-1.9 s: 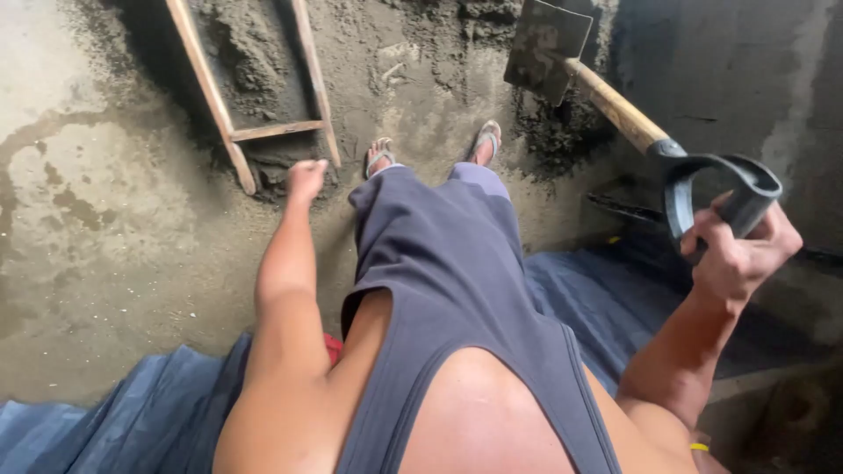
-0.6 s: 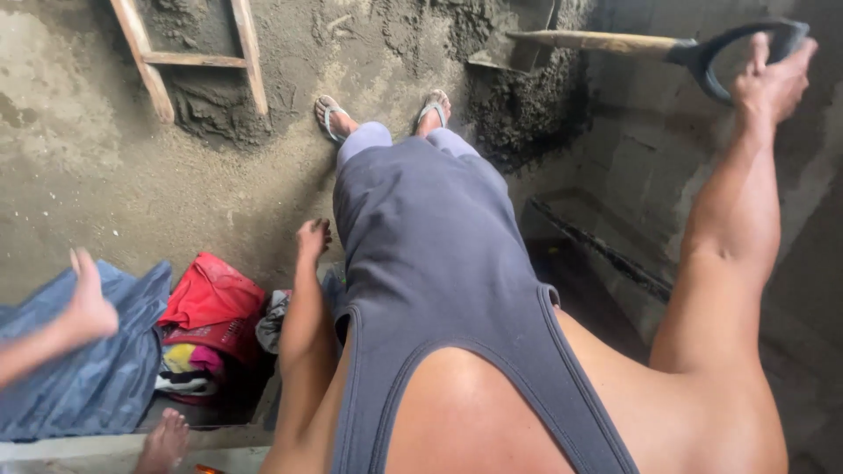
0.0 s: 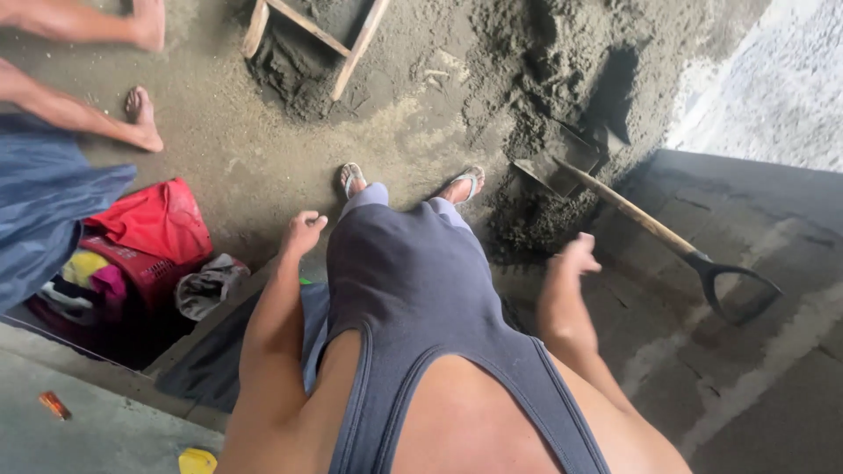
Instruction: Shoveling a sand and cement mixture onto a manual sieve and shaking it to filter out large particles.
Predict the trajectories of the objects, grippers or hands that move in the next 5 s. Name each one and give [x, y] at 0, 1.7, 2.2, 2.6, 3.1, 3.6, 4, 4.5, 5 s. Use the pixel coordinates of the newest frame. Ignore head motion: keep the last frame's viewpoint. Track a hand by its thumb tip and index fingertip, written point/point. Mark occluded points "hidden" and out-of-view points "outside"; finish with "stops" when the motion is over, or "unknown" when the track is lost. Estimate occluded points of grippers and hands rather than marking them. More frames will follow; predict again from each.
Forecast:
shovel with wooden shaft and black D-handle: [632, 213] hidden [650, 141] [464, 224] [489, 118] [468, 158] [468, 39] outside [578, 45]
left hand: [325, 214]/[315, 210] [356, 139]/[353, 128] [546, 165]/[528, 194] [460, 239]/[453, 234] [487, 126]/[476, 109] [467, 178]/[448, 162] [480, 56]/[470, 68] outside [490, 34]/[483, 61]

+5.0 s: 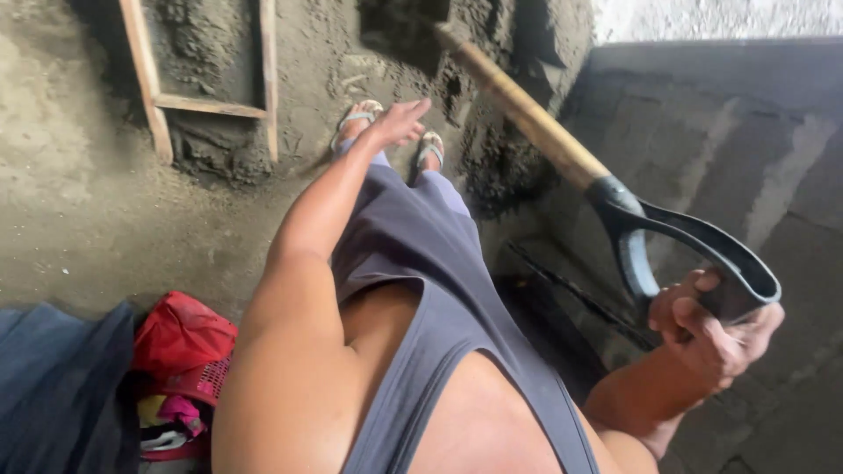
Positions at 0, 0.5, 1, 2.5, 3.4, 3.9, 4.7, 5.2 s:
shovel with wooden shaft and black D-handle: [520, 108] [677, 83] [625, 61] hidden [21, 433] stops
wooden-framed sieve: [204, 46] [204, 46] [204, 46] [176, 31] [125, 47] [59, 56] [43, 69] [67, 87]
left hand: [422, 98]/[420, 110] [355, 205]/[344, 205] [363, 247]/[352, 243] [119, 118]/[134, 145] [39, 225]/[89, 256] outside outside outside
right hand: [678, 295]/[691, 285] [738, 105]/[740, 85] [785, 31]/[820, 48] [239, 124]/[249, 141] [249, 226]/[248, 241] [185, 163]/[191, 178] [160, 172]/[164, 184] [215, 207]/[209, 214]

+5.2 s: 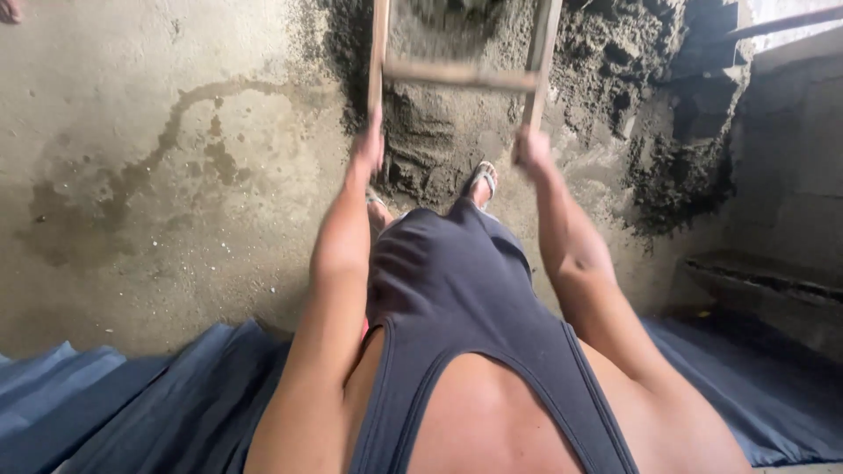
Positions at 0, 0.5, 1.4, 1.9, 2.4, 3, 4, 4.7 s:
wooden-framed sieve: [464, 29] [464, 59] [465, 75] [470, 26] [471, 42] [463, 78] [467, 75] [471, 71]
left hand: [379, 106]/[380, 150] [385, 162]/[388, 196] [382, 178]/[388, 208] [371, 59]/[393, 97] [384, 120]/[388, 166] [381, 178]/[386, 214] [381, 164]/[387, 201] [380, 178]/[389, 203]
right hand: [522, 137]/[517, 143] [507, 182]/[504, 196] [530, 179]/[506, 200] [568, 54]/[530, 91] [541, 121]/[513, 145] [524, 181]/[503, 203] [533, 162]/[507, 182] [535, 173]/[512, 195]

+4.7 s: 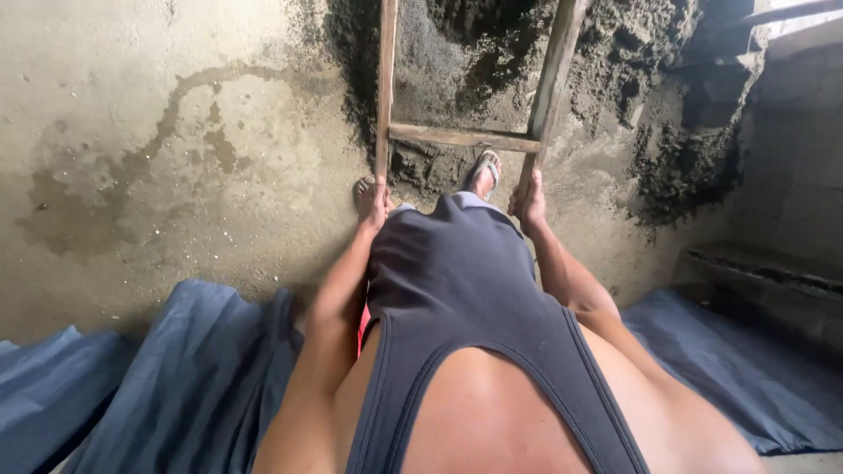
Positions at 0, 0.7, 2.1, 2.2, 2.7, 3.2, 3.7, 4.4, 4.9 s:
wooden-framed sieve: [474, 59] [469, 34] hidden hidden [462, 37] [463, 37] [564, 27] [464, 10] [460, 61]
left hand: [381, 171]/[390, 195] [373, 117]/[383, 157] [358, 9]/[369, 53] [352, 13]/[363, 33] [373, 136]/[381, 168] [380, 138]/[387, 176] [353, 19]/[386, 66] [365, 87]/[386, 135] [378, 174]/[380, 191]
right hand: [539, 165]/[514, 188] [542, 117]/[521, 147] [573, 2]/[558, 45] [563, 9]/[558, 22] [537, 122]/[510, 154] [538, 126]/[513, 158] [579, 15]/[558, 27] [546, 85]/[519, 117] [530, 167]/[509, 188]

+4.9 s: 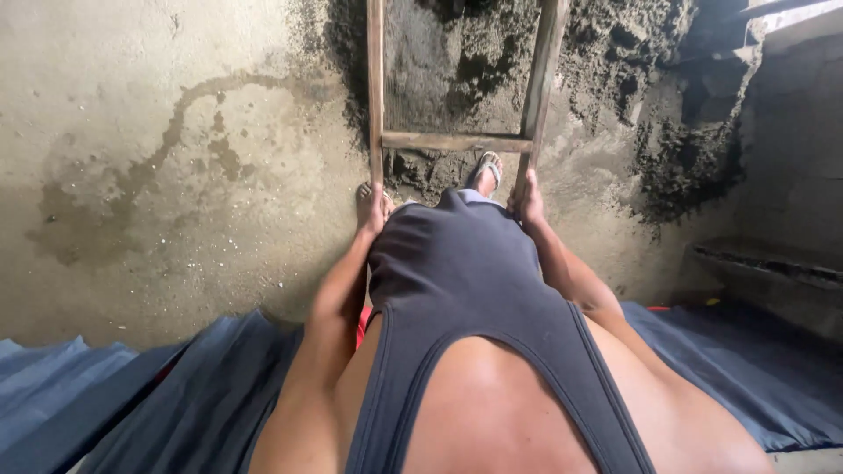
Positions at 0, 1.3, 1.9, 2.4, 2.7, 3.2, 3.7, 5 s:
wooden-framed sieve: [461, 59] [549, 43] [457, 24] [459, 64] [457, 34] [466, 61] [553, 21] [459, 70]
left hand: [382, 174]/[384, 192] [355, 32]/[365, 49] [372, 80]/[388, 126] [380, 156]/[389, 193] [374, 110]/[390, 148] [382, 153]/[386, 175] [358, 14]/[375, 62] [379, 161]/[394, 189]
right hand: [534, 163]/[512, 185] [560, 23]/[534, 54] [548, 66]/[514, 99] [532, 149]/[509, 175] [537, 101]/[515, 129] [539, 143]/[519, 172] [570, 2]/[538, 44] [532, 153]/[510, 177]

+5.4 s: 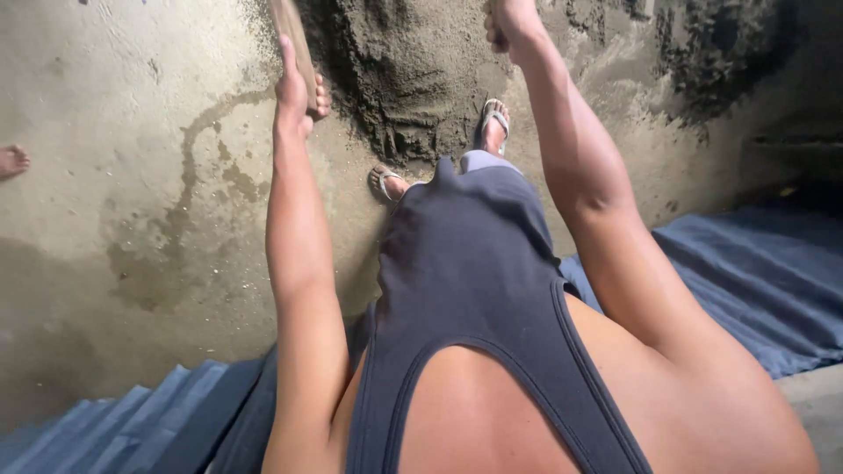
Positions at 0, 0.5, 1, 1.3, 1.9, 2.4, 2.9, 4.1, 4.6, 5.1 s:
wooden-framed sieve: [292, 33] [408, 30] [401, 13] [398, 23] [402, 7] [277, 3] [411, 27] outside outside outside
left hand: [286, 42]/[322, 82] [359, 141]/[378, 171] [354, 114]/[366, 147] [367, 151]/[373, 178] [369, 150]/[377, 183] [306, 25]/[313, 39] [387, 177]/[386, 193] [325, 63]/[328, 76] [383, 176]/[383, 194] [324, 49]/[330, 80]
right hand: outside/[490, 14] [514, 93]/[500, 127] [509, 54]/[494, 93] [506, 93]/[493, 126] [512, 95]/[499, 125] outside [516, 116]/[502, 146] outside/[487, 16] [519, 112]/[500, 141] outside

